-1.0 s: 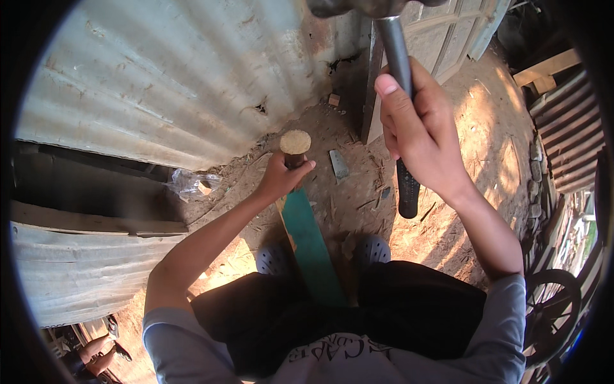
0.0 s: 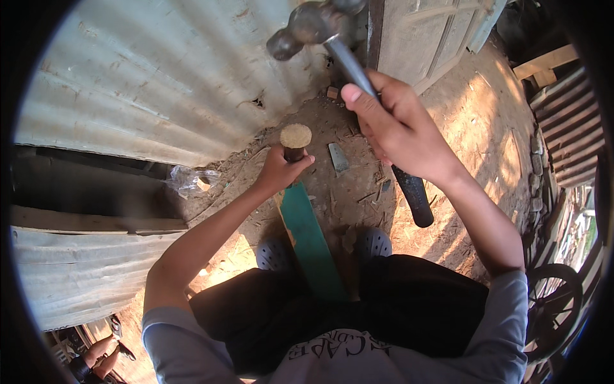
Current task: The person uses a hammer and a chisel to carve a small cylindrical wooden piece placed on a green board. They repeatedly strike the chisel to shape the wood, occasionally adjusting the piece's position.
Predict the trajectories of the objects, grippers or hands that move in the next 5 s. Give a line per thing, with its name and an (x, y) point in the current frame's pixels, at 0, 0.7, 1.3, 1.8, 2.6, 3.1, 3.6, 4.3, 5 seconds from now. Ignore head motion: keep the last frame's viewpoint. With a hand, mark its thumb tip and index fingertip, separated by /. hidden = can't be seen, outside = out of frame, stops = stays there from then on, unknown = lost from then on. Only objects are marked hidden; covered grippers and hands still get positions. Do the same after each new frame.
ball-peen hammer: (363, 88) (349, 132) (342, 133) (361, 123) (384, 195) (385, 214) (395, 201) stops
wooden-handled chisel: (295, 150) (290, 147) (290, 157) (293, 154) (272, 137) (288, 135) (279, 143) (266, 200) (297, 242)
left hand: (312, 158)/(304, 161) (310, 155)/(301, 159) (310, 163)/(301, 163) (311, 163)/(302, 163) (293, 145)/(281, 152) (305, 145)/(297, 146) (292, 152)/(287, 144) (278, 208)/(273, 187) (301, 247)/(304, 229)
right hand: (347, 96)/(359, 116) (345, 122)/(352, 136) (332, 137)/(345, 145) (350, 133)/(359, 146) (385, 202)/(392, 202) (391, 222)/(393, 217) (393, 203)/(396, 193) (221, 110)/(231, 109) (321, 99)/(337, 102)

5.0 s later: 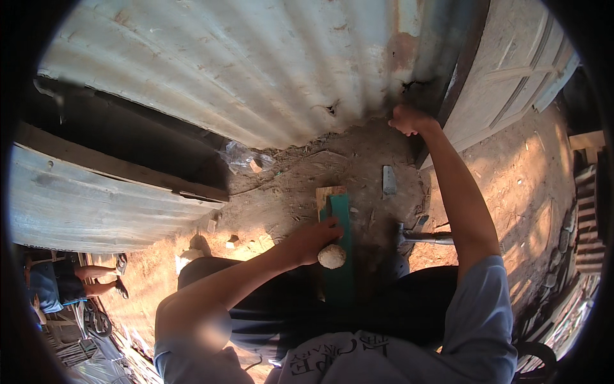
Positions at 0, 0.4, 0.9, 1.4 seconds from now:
wooden-handled chisel: (331, 247) (340, 245) (352, 224) (359, 220)
left hand: (333, 253)/(341, 238) (336, 244)/(346, 235) (343, 234)/(351, 223) (350, 231)/(356, 216)
right hand: (390, 122)/(403, 129) (395, 125)/(405, 130) (382, 119)/(386, 117) (316, 62)/(317, 60)

